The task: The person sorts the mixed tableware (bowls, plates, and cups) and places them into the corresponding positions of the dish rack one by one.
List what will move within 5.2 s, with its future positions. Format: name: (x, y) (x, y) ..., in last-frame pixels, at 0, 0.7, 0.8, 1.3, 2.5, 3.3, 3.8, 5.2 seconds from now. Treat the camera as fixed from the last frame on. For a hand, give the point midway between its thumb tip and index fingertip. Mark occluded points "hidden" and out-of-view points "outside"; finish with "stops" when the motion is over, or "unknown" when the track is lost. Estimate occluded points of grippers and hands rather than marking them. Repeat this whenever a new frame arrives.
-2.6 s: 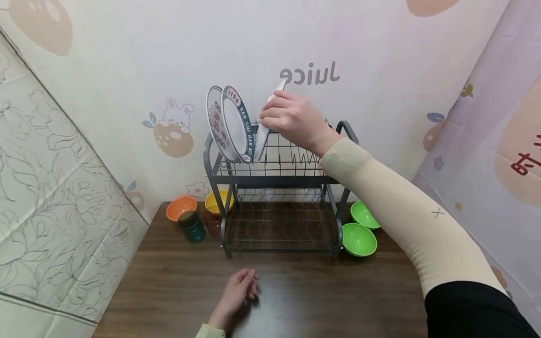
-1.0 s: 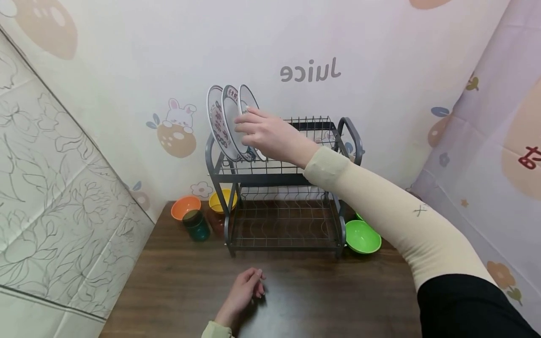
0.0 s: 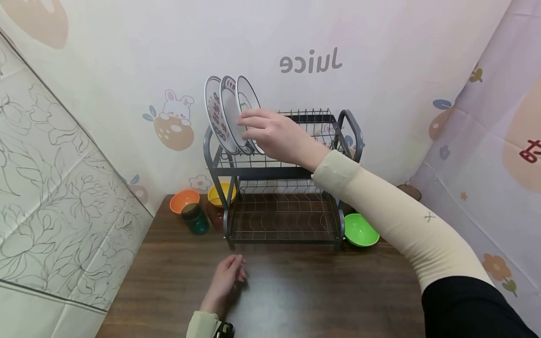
amber translucent cup: (408, 194) (408, 194) (408, 194) (408, 194) (408, 194) (408, 194) (395, 196) (390, 211)
left hand: (250, 261) (233, 257) (234, 258) (232, 257) (248, 260) (265, 269) (266, 269) (238, 258)
right hand: (256, 136) (267, 136) (274, 138) (333, 186) (421, 211) (416, 204) (409, 207) (411, 215)

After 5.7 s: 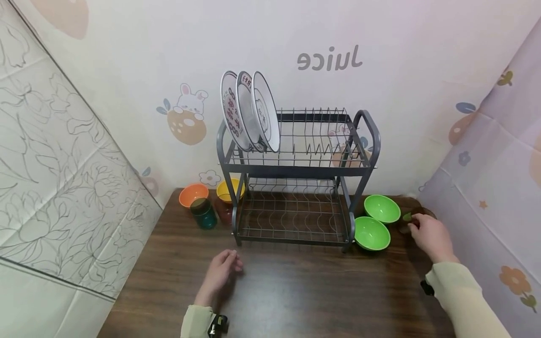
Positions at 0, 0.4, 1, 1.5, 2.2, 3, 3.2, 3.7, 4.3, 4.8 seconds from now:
amber translucent cup: (411, 222) (407, 234) (390, 263) (340, 268) (298, 277) (295, 274) (295, 273) (294, 272) (293, 267) (277, 243)
left hand: (245, 257) (255, 259) (276, 269) (285, 274) (305, 288) (305, 280) (305, 277) (304, 273) (302, 268) (286, 244)
right hand: (422, 224) (424, 237) (408, 261) (360, 266) (323, 274) (319, 275) (318, 275) (313, 281) (318, 285) (338, 277)

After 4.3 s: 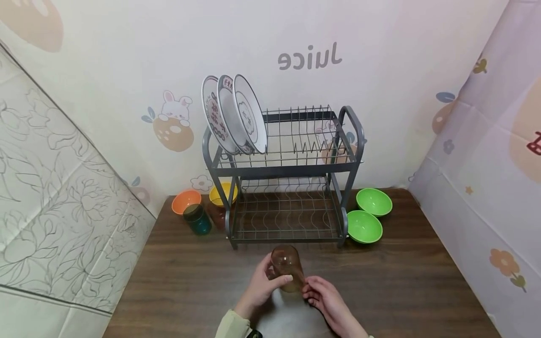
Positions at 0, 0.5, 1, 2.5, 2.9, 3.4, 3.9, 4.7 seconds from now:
amber translucent cup: (287, 267) (270, 244) (262, 220) (251, 178) stops
left hand: (296, 267) (279, 244) (273, 221) (263, 175) (258, 174) (253, 179) (257, 186) (245, 236)
right hand: (314, 282) (333, 273) (341, 273) (347, 272) (347, 270) (358, 264) (374, 260) (356, 262)

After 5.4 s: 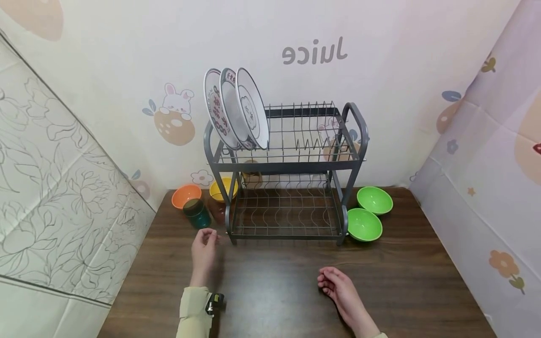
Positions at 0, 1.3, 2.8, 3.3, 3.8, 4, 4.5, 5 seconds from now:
teal translucent cup: (198, 214) (197, 214) (198, 212) (196, 211) (204, 214) (209, 217) (211, 223) (213, 228)
left hand: (221, 233) (208, 212) (208, 213) (208, 214) (218, 218) (223, 221) (225, 228) (227, 233)
right hand: (330, 273) (365, 265) (362, 264) (357, 264) (356, 266) (356, 266) (356, 266) (350, 266)

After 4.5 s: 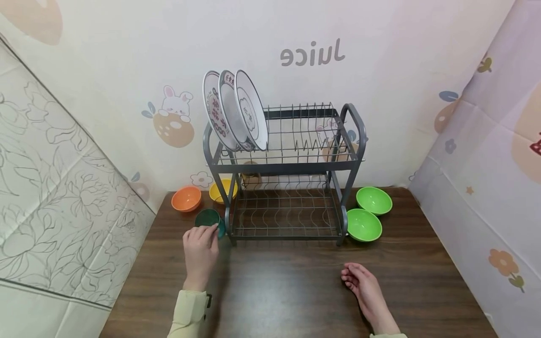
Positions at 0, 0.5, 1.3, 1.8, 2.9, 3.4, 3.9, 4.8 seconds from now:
teal translucent cup: (211, 224) (212, 229) (274, 257) (283, 264) (295, 272) (295, 270) (295, 266) (306, 260)
left hand: (225, 229) (227, 235) (286, 265) (297, 275) (309, 285) (308, 279) (299, 268) (303, 279)
right hand: (356, 267) (350, 267) (309, 277) (305, 277) (303, 273) (303, 268) (304, 268) (323, 256)

